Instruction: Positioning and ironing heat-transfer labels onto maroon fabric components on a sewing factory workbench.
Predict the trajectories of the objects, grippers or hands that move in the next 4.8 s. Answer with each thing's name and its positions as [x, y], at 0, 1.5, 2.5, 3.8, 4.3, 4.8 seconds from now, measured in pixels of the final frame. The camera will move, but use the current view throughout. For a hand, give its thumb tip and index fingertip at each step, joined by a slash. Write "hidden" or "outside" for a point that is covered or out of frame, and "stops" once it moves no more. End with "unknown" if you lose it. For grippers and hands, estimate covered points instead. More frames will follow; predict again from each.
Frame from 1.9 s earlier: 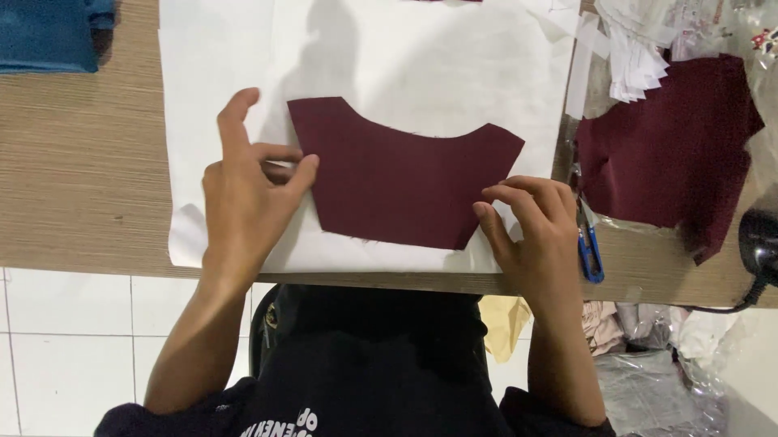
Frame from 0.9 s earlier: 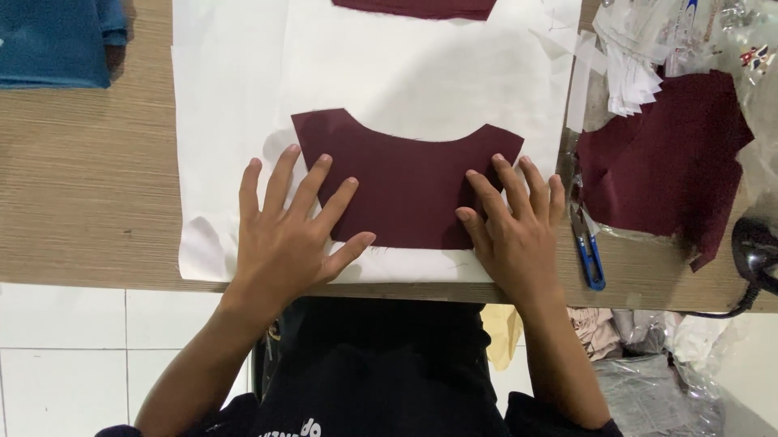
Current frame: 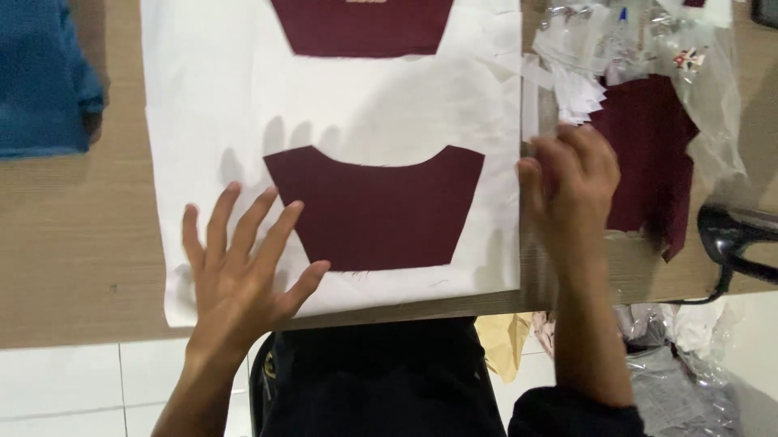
translucent heat-transfer label strip: hidden [384, 227] [388, 259] [410, 253] [378, 218] [376, 221]
left hand: [329, 257]/[298, 206] [370, 322]/[395, 254] [380, 293]/[359, 221] [374, 270]/[374, 249] [260, 234]/[237, 210] [307, 254]/[291, 229]
right hand: [525, 160]/[535, 143] [378, 267]/[382, 275] [418, 243]/[419, 234] [440, 267]/[446, 251] [400, 254]/[402, 217] [413, 234]/[412, 221]

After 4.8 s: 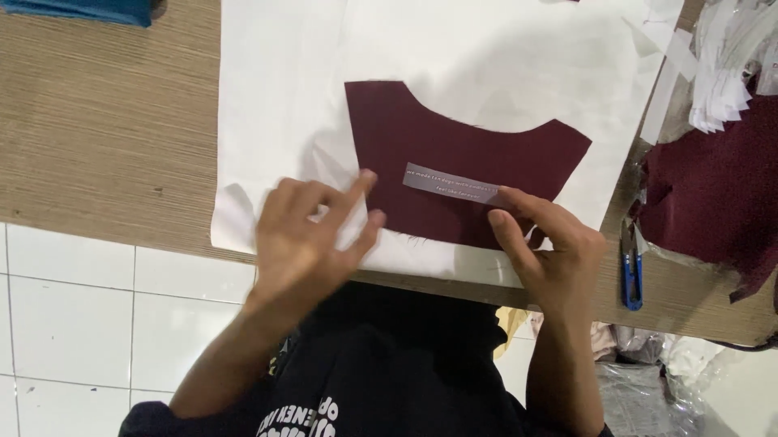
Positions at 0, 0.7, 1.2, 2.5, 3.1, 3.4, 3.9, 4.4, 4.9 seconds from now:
translucent heat-transfer label strip: [456, 186] [461, 181] stops
left hand: [378, 205]/[369, 175] [433, 231]/[428, 181] [439, 235]/[426, 175] [442, 244]/[418, 176] [432, 239]/[407, 185] [440, 235]/[422, 174] [436, 234]/[421, 175] [429, 231]/[421, 176] [428, 230]/[421, 177]
right hand: [498, 211]/[499, 196] [500, 212]/[512, 197] [483, 214]/[501, 196] [505, 220]/[522, 210] [502, 224]/[521, 221] [478, 217]/[504, 192] [483, 216]/[506, 191] stops

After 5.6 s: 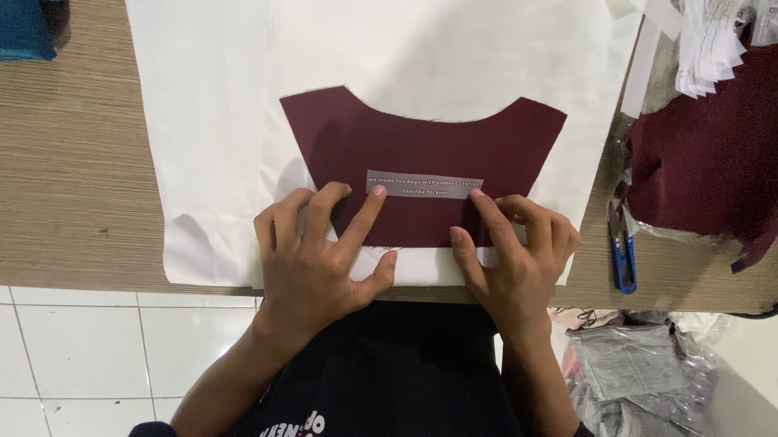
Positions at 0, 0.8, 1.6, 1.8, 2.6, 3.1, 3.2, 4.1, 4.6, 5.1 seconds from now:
left hand: [392, 245]/[378, 190] [397, 246]/[379, 190] [407, 248]/[381, 190] [407, 249]/[381, 190] [405, 248]/[381, 190] [406, 245]/[381, 189] [404, 246]/[382, 190] [403, 246]/[382, 190] [384, 219]/[386, 189] [395, 177]/[372, 187]
right hand: [455, 223]/[476, 195] [457, 221]/[477, 194] [460, 222]/[478, 195] [459, 223]/[479, 195] [457, 223]/[478, 196] [460, 222]/[479, 195] [459, 221]/[478, 195] [467, 217]/[480, 197] [495, 197]/[486, 190] [472, 190]/[484, 191]

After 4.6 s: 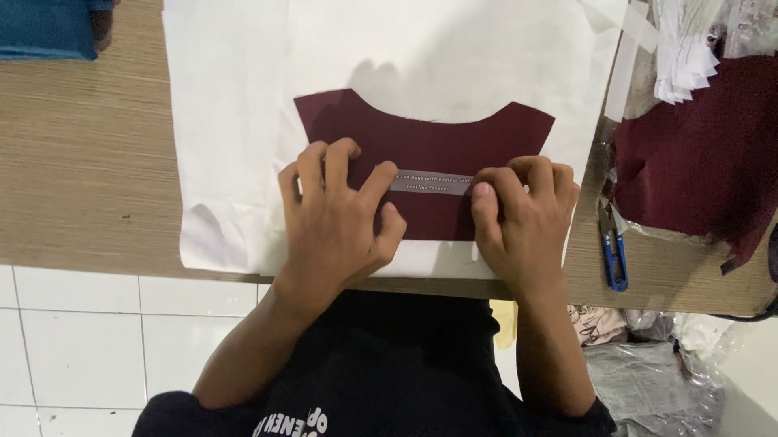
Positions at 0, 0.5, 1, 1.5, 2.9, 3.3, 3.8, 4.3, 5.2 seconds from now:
black and silver electric iron: [773, 257] [773, 257] [773, 257] [773, 257] hidden hidden hidden [457, 172] [442, 171]
left hand: [383, 204]/[386, 176] [394, 168]/[373, 177] [391, 187]/[384, 184] [397, 178]/[383, 175] [80, 167]/[89, 200] [104, 153]/[105, 197] [107, 153]/[109, 198] [110, 150]/[111, 202] [135, 142]/[127, 198]
right hand: [485, 186]/[479, 182] [466, 184]/[477, 184] [473, 185]/[475, 180] [467, 188]/[468, 180] unknown

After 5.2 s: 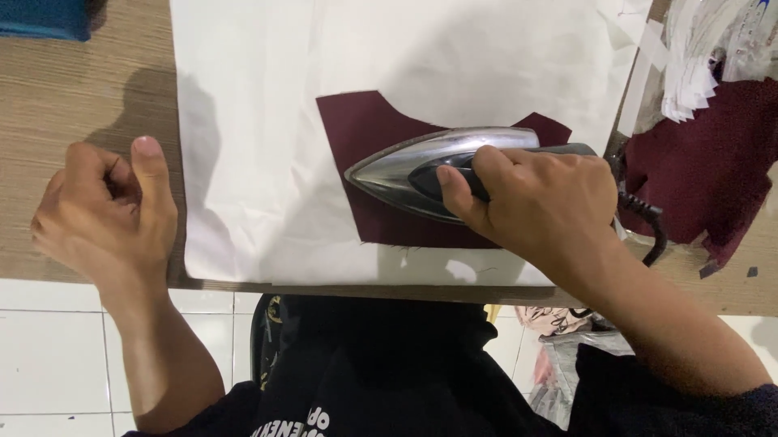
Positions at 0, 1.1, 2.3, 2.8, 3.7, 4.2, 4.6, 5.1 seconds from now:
black and silver electric iron: [464, 176] [452, 178] [470, 198] [659, 248] outside [770, 287] stops
left hand: [137, 135]/[124, 197] [327, 206]/[265, 114] [366, 226]/[333, 120] [378, 226]/[346, 115] [376, 228]/[348, 123] [380, 225]/[350, 129] [380, 224]/[348, 128] [374, 227]/[340, 125]
right hand: [441, 166]/[508, 202] [439, 167]/[506, 203] [529, 171]/[546, 186] unknown

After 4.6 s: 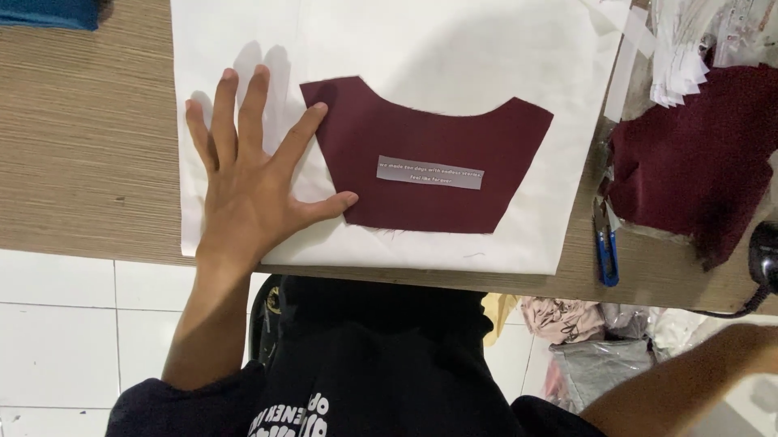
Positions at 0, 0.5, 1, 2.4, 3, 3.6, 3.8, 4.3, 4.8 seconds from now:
translucent heat-transfer label strip: [429, 172] [429, 172] [429, 172] [429, 172] [429, 172] [429, 172] [429, 172] [400, 169] [404, 168]
left hand: [360, 200]/[326, 105] [354, 203]/[318, 101] [353, 215]/[312, 102] [351, 210]/[316, 97] stops

